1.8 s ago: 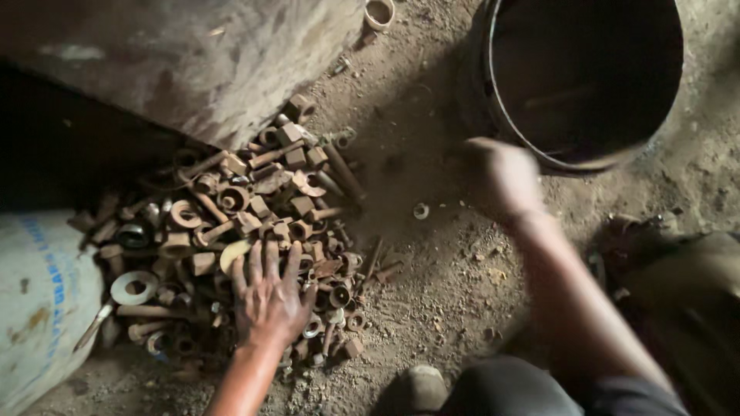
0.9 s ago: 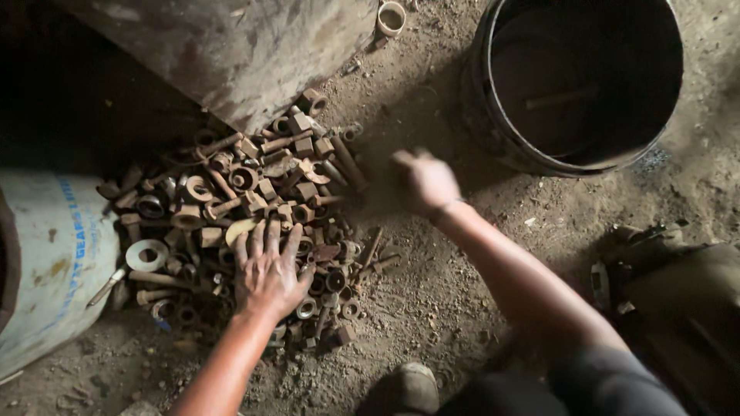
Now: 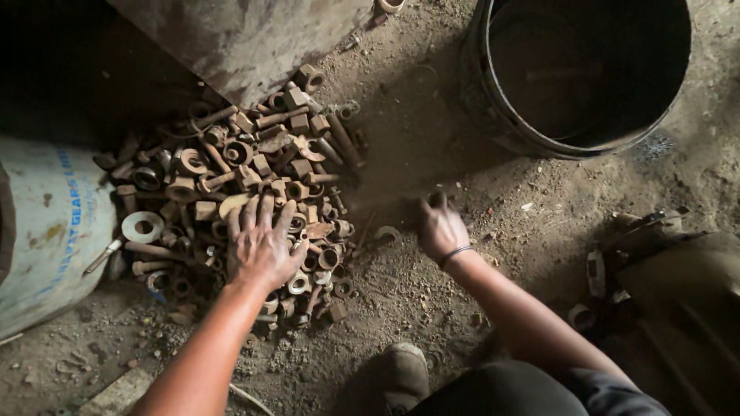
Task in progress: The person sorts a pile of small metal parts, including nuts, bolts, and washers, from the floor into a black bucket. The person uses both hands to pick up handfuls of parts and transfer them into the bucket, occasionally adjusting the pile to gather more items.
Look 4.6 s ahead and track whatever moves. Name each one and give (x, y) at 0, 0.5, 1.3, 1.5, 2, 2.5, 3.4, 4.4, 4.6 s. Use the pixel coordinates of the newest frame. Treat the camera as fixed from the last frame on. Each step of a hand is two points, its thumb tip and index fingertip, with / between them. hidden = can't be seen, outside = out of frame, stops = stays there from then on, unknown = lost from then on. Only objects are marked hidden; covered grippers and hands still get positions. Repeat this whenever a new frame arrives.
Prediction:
large brass disc washer: (235, 207) (235, 207) (247, 214) (249, 221) (282, 233) (291, 237) (329, 234) (506, 129) (496, 124)
handful of rusty nuts and bolts: hidden hidden hidden hidden hidden (321, 258) (347, 261) (489, 155) (496, 149)
left hand: (307, 245)/(288, 202) (307, 244)/(290, 200) (267, 217)/(226, 206) (274, 220)/(228, 200) (305, 239)/(262, 207) (314, 248)/(270, 217) (345, 253)/(307, 214) (498, 171)/(494, 80) (518, 164)/(481, 76)
right hand: (427, 221)/(416, 199) (527, 114)/(530, 122) (352, 242)/(375, 214) (387, 249)/(382, 249) (335, 264)/(322, 246) (331, 227)/(319, 249) (341, 224)/(322, 244) (527, 121)/(478, 109) (539, 110)/(493, 101)

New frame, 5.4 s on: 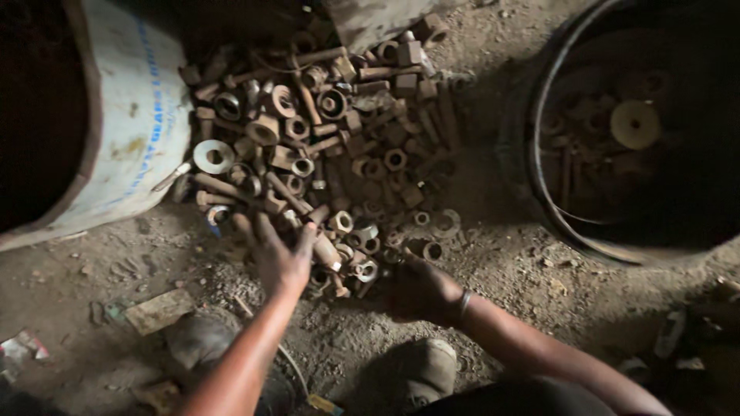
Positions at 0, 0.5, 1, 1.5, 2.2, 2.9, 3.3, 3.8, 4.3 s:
handful of rusty nuts and bolts: (347, 254) (347, 258) (367, 244) (401, 258) (643, 191) (619, 141) stops
handful of rusty nuts and bolts: hidden hidden hidden hidden hidden (398, 186) (398, 186) (409, 193) (412, 201)
left hand: (313, 223)/(255, 206) (340, 239)/(297, 213) (379, 250)/(357, 236) (416, 274)/(395, 250) (701, 232)/(680, 175) (321, 200)/(302, 195) (386, 177)/(355, 141) (406, 160)/(371, 148) (422, 180)/(389, 162)
right hand: (398, 268)/(370, 265) (381, 220)/(338, 247) (393, 227)/(354, 250) (397, 303)/(372, 263) (682, 181)/(630, 152) (461, 207)/(425, 228) (454, 198)/(426, 210) (421, 179)/(390, 185) (392, 217)/(379, 197)

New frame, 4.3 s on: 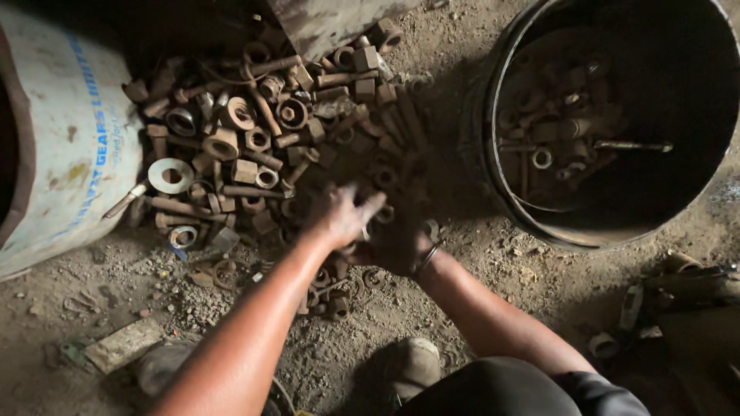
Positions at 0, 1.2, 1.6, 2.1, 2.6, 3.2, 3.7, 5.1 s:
handful of rusty nuts and bolts: (378, 217) (615, 135) (578, 116) (578, 116) (578, 116) (578, 116) (578, 116) hidden
handful of rusty nuts and bolts: hidden hidden (398, 116) (416, 149) (413, 198) (394, 243) (574, 200) (572, 110)
left hand: (387, 195)/(354, 178) (605, 119)/(585, 72) (380, 149)/(366, 116) (417, 133)/(429, 92) (411, 196)/(413, 153) (417, 269)/(389, 236) (643, 243)/(597, 193) (335, 61)/(309, 65)
right hand: (358, 237)/(346, 215) (702, 141)/(646, 120) (451, 196)/(410, 216) (421, 189)/(401, 192) (425, 188)/(402, 196) (400, 208)/(378, 214) (493, 173)/(516, 174) (417, 152)/(389, 196)

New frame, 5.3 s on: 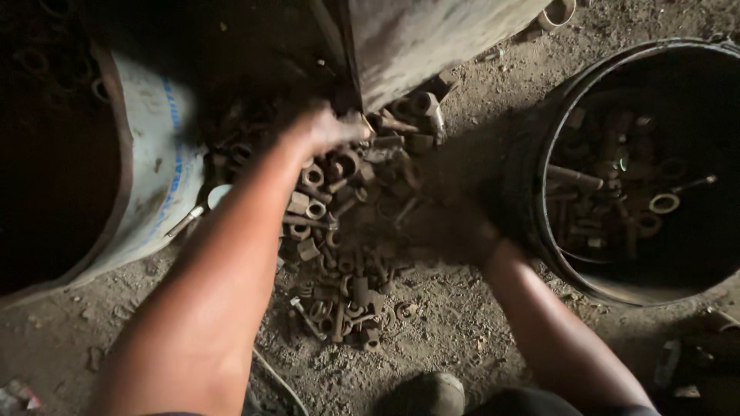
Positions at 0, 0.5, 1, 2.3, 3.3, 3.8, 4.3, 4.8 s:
handful of rusty nuts and bolts: (353, 156) (378, 180) (408, 200) (587, 246) (643, 188) stops
handful of rusty nuts and bolts: hidden hidden hidden hidden hidden hidden (395, 129) (370, 192)
left hand: (363, 133)/(326, 109) (377, 171)/(358, 147) (409, 210)/(391, 169) (620, 265)/(627, 253) (399, 200)/(419, 134) (393, 168)/(389, 145) (386, 157)/(350, 125) (379, 177)/(364, 164)
right hand: (436, 186)/(404, 226) (441, 184)/(396, 217) (429, 190)/(393, 184) (558, 218)/(579, 209) (473, 258)/(486, 256) (424, 201)/(433, 185) (385, 129)/(423, 88) (373, 220)/(391, 176)

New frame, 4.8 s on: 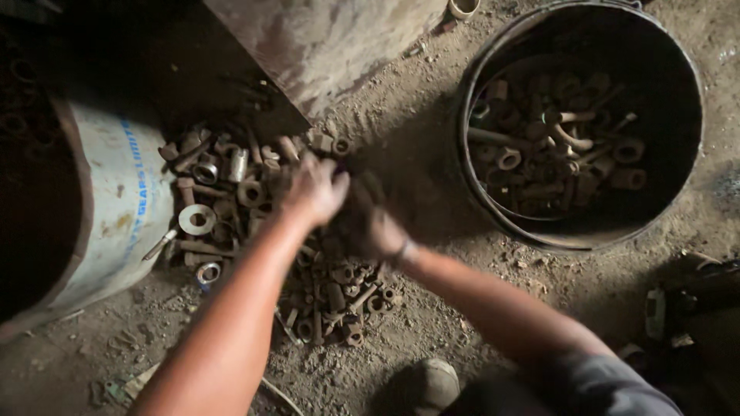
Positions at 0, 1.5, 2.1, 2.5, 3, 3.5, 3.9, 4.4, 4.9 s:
handful of rusty nuts and bolts: (345, 196) (373, 236) (383, 258) (389, 266) (414, 243) (577, 135) (563, 158) (563, 158) hidden
left hand: (344, 180)/(329, 170) (394, 189)/(360, 186) (399, 239)/(369, 212) (401, 263)/(385, 246) (421, 236)/(411, 233) (505, 134)/(484, 96) (320, 251)/(287, 224) (358, 260)/(339, 226) (361, 273)/(341, 221)
right hand: (347, 222)/(356, 177) (389, 215)/(361, 239) (398, 218)/(366, 248) (400, 240)/(375, 258) (433, 221)/(414, 234) (659, 142)/(596, 125) (409, 266)/(397, 276) (391, 254)/(345, 262) (371, 236)/(324, 270)

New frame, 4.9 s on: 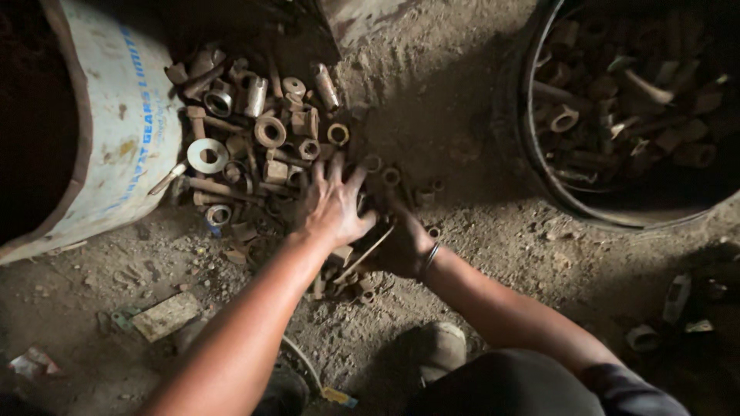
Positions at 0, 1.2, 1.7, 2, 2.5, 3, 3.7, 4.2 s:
handful of rusty nuts and bolts: (370, 237) (381, 247) (402, 213) (560, 155) (634, 133) (597, 99) stops
handful of small nuts and washers: hidden hidden hidden hidden hidden (412, 186) (395, 207) (403, 220)
left hand: (375, 221)/(360, 164) (377, 244)/(375, 210) (404, 228)/(403, 183) (612, 152)/(635, 90) (404, 150)/(394, 107) (381, 190)/(387, 164) (370, 233)/(369, 205) (372, 228)/(365, 200)
right hand: (392, 182)/(336, 214) (397, 225)/(374, 233) (429, 193)/(397, 204) (633, 132)/(577, 116) outside/(656, 108) (424, 165)/(432, 146) (417, 172)/(421, 150) (422, 197)/(418, 187)

